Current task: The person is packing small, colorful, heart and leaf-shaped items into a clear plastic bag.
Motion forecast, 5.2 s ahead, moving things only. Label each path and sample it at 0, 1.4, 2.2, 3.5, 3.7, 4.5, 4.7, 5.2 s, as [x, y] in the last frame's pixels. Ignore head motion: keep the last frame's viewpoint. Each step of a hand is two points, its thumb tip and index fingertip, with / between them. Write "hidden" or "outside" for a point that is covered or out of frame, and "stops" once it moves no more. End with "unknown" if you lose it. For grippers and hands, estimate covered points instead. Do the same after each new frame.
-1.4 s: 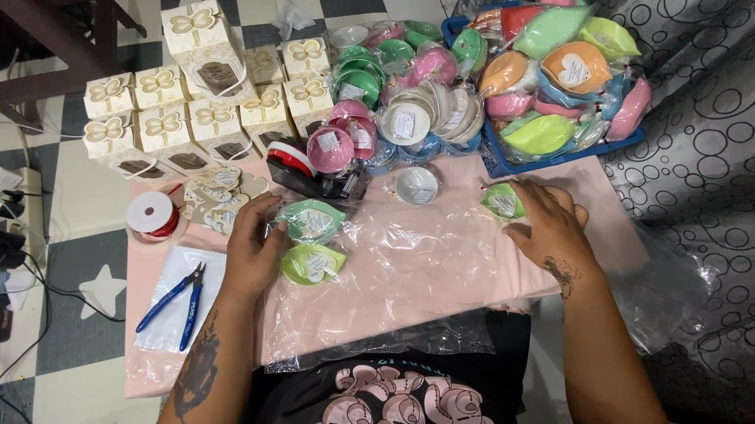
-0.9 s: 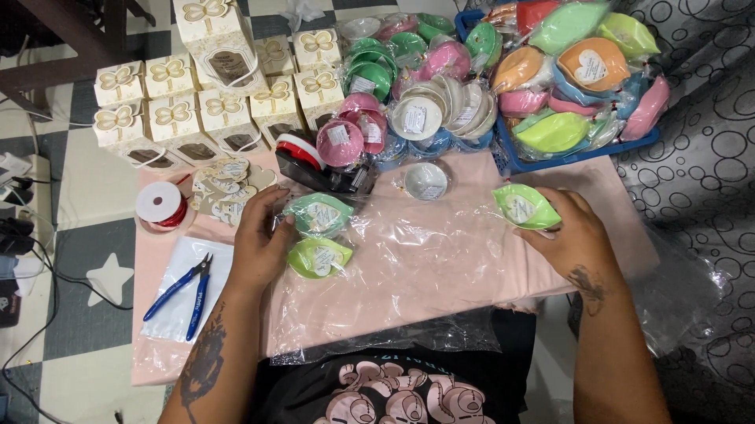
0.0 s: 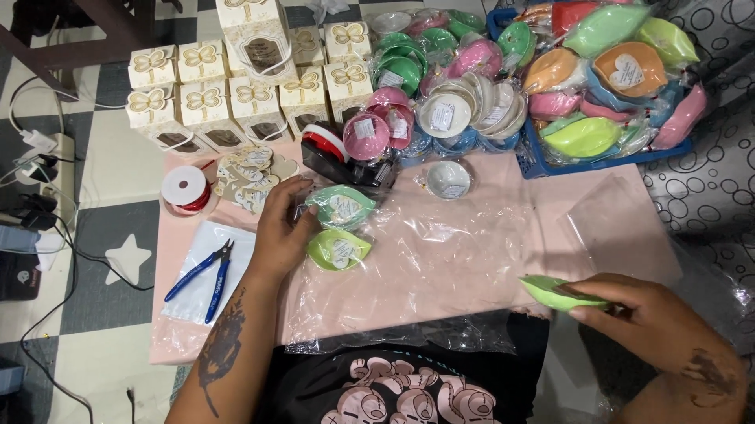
light green leaf-shaped dish: [562, 293] [388, 245] [390, 261] [352, 251] [349, 250] [343, 248] stops
clear plastic packing bag: [407, 269] [396, 279] [400, 284] [399, 278] stops
left hand: [313, 212]/[311, 185] [315, 210]/[311, 181] [318, 209]/[312, 183] [333, 290]/[305, 271] [368, 326]/[332, 287] [325, 271]/[314, 282] [336, 280]/[292, 267] [318, 269]/[310, 277]
right hand: [582, 318]/[567, 292] [405, 267]/[396, 241] [411, 274]/[391, 248] [377, 267]/[363, 250] [376, 267]/[358, 251] [367, 266]/[350, 249] stops

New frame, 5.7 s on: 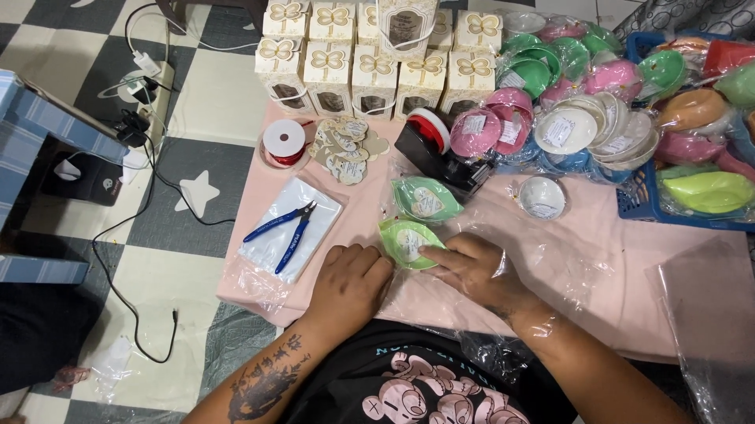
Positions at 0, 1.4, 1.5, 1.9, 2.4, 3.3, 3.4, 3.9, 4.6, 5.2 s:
orange leaf-shaped dish: [750, 122] [750, 122] [750, 122] [750, 122] [750, 122] [750, 122] [750, 122] [750, 122] [750, 122] outside
clear plastic packing bag: [474, 283] [465, 286] [465, 287] [466, 286] [459, 285] [460, 285] [460, 285] [464, 281] stops
left hand: [396, 261]/[386, 270] [377, 234]/[366, 198] [383, 235]/[371, 198] [387, 223]/[382, 215] [383, 218]/[385, 226] [391, 210]/[378, 226] [391, 210]/[378, 225] [386, 209]/[378, 224] stops
right hand: [430, 271]/[421, 251] [427, 264]/[419, 244] [427, 264]/[418, 242] [424, 261]/[417, 240] [453, 259]/[421, 239] [451, 265]/[434, 244] [464, 261]/[450, 242] [647, 287]/[624, 270] outside outside

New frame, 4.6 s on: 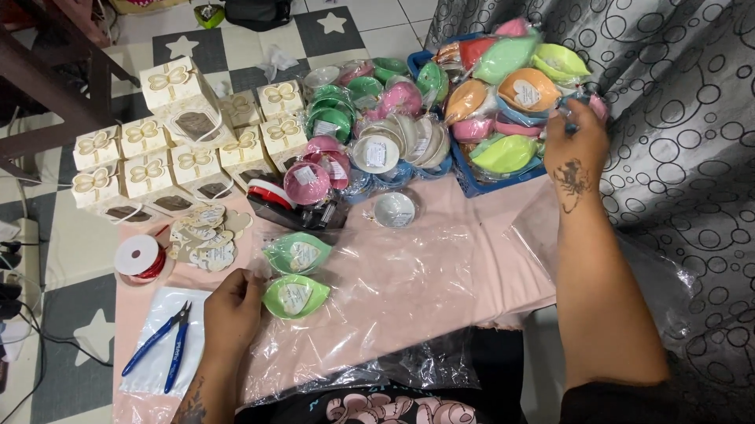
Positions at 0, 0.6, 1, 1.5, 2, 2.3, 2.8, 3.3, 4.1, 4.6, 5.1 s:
orange leaf-shaped dish: [528, 91] [534, 98] [507, 176] [479, 227] [474, 221] [474, 221] [474, 221] [468, 219] [515, 277] [443, 294] [378, 290]
right hand: [555, 118]/[568, 103] [578, 108]/[584, 98] [541, 147]/[543, 134] [508, 192]/[509, 173] [511, 189]/[514, 181] [505, 158]/[551, 106] [523, 167]/[544, 140] [475, 242]/[475, 212] [523, 308]/[513, 257] [459, 315]/[447, 274] [392, 308]/[390, 262]

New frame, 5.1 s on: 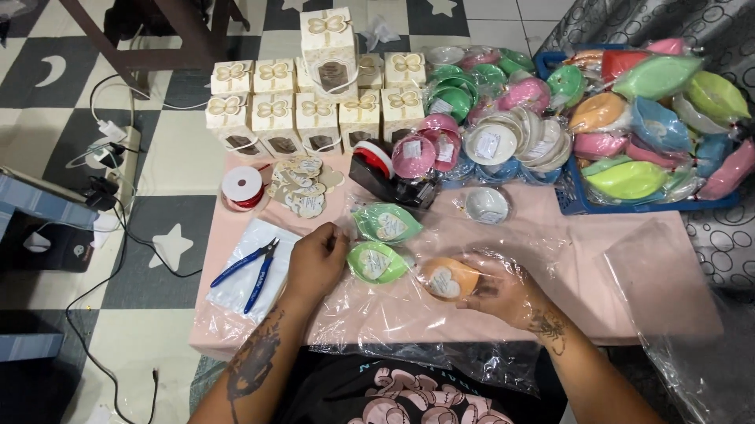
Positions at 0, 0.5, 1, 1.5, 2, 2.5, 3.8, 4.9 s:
orange leaf-shaped dish: [448, 278] [413, 268] [394, 269] [377, 264] [373, 258] [372, 257] [382, 263] [382, 263]
left hand: [343, 239]/[342, 247] [346, 237]/[342, 250] [344, 233]/[342, 249] [335, 227]/[343, 248] [336, 225]/[344, 247] [357, 246]/[343, 248] [359, 246]/[349, 236] [360, 246]/[364, 212]
right hand: [460, 299]/[465, 254] [423, 294]/[420, 244] [402, 292]/[397, 238] [402, 291]/[402, 246] [395, 279]/[396, 256] [412, 272]/[388, 257] [400, 269]/[376, 249] [432, 275]/[409, 244]

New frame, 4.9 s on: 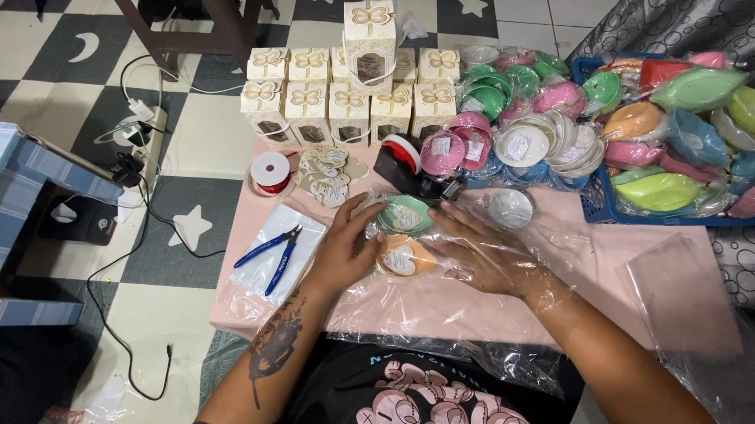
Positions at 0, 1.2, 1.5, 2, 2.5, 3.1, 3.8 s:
lime green leaf-shaped dish: [658, 191] [658, 191] [658, 191] [652, 193] [647, 209] [599, 231] [560, 249]
clear plastic packing bag: [442, 289] [460, 285] [460, 278] [456, 279] [460, 281] stops
right hand: [450, 273]/[430, 240] [643, 250]/[643, 234] [706, 203]/[748, 174] [665, 216]/[692, 191] [650, 238]/[649, 232] [606, 248]/[615, 240] [576, 270]/[564, 226]

